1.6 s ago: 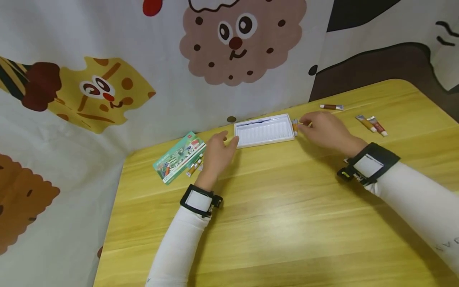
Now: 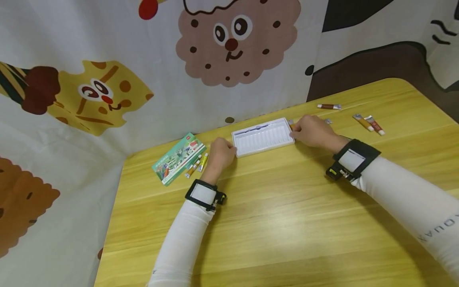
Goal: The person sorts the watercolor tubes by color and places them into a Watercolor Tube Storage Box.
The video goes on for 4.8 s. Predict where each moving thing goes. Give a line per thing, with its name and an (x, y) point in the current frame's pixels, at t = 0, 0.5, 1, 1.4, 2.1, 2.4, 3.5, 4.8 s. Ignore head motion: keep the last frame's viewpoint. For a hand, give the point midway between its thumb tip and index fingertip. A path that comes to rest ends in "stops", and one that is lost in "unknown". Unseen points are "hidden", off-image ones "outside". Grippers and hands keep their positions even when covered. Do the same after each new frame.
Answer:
white plastic paint tray: (263, 137) (265, 143) (268, 151) (271, 157) (275, 165) (276, 167) (278, 172) (278, 173)
left hand: (237, 151) (239, 160) (239, 169) (242, 175) (245, 183) (246, 187) (247, 193) (218, 167)
right hand: (296, 136) (300, 143) (304, 151) (307, 157) (311, 167) (312, 171) (315, 174) (313, 170)

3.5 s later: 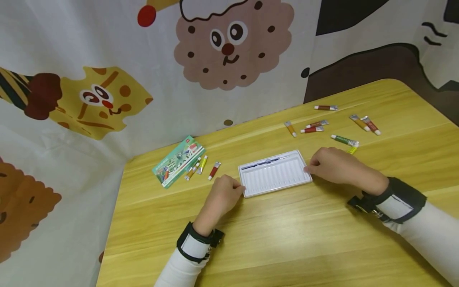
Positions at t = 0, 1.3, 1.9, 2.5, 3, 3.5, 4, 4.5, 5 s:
red paint tube: (214, 171) (216, 166) (216, 167) (228, 167) (237, 173) (245, 184) stops
left hand: (245, 194) (217, 168) (217, 175) (230, 170) (239, 178) (244, 185) (247, 187) stops

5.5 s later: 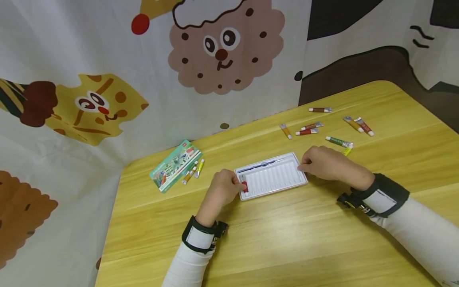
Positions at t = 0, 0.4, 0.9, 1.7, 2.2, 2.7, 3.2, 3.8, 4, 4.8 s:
crimson paint tube: (364, 127) (364, 127) (361, 122) (365, 119) (318, 119) (280, 156) (268, 174) (249, 165) (245, 165) (247, 181)
left hand: (245, 190) (244, 190) (244, 190) (245, 188) (251, 173) (262, 165) (267, 172) (253, 164) (248, 164) (250, 176)
right hand: (304, 172) (311, 156) (369, 127) (377, 130) (326, 129) (289, 165) (275, 183) (286, 167) (294, 158) (304, 170)

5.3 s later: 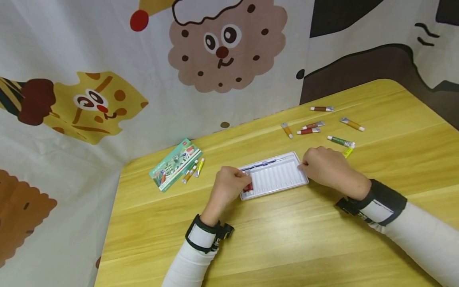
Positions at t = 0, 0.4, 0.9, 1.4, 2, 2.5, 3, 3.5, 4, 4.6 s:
right hand: (306, 172) (305, 172) (305, 171) (305, 171) (305, 172) (305, 172) (312, 138) (313, 133) stops

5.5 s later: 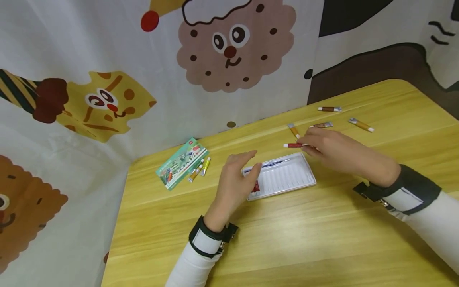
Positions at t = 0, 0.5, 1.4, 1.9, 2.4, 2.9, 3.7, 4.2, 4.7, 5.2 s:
red paint tube: (296, 145) (278, 169) (263, 168) (256, 166) (256, 173) (259, 182) stops
left hand: (262, 158) (275, 172) (271, 170) (260, 172) (259, 181) (257, 187) stops
right hand: (303, 150) (286, 174) (289, 159) (311, 171) stops

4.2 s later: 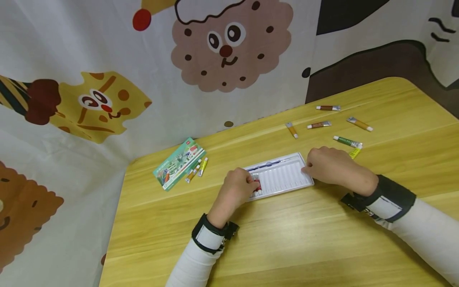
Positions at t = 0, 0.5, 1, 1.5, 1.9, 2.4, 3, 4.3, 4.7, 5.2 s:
ochre paint tube: (191, 175) (191, 175) (191, 175) (191, 175) (192, 175) (194, 174) (196, 173) (238, 171) (251, 181) (259, 184)
left hand: (258, 189) (259, 189) (258, 189) (229, 159) (202, 161) (191, 174) (195, 178) (243, 172) (256, 183) (264, 177)

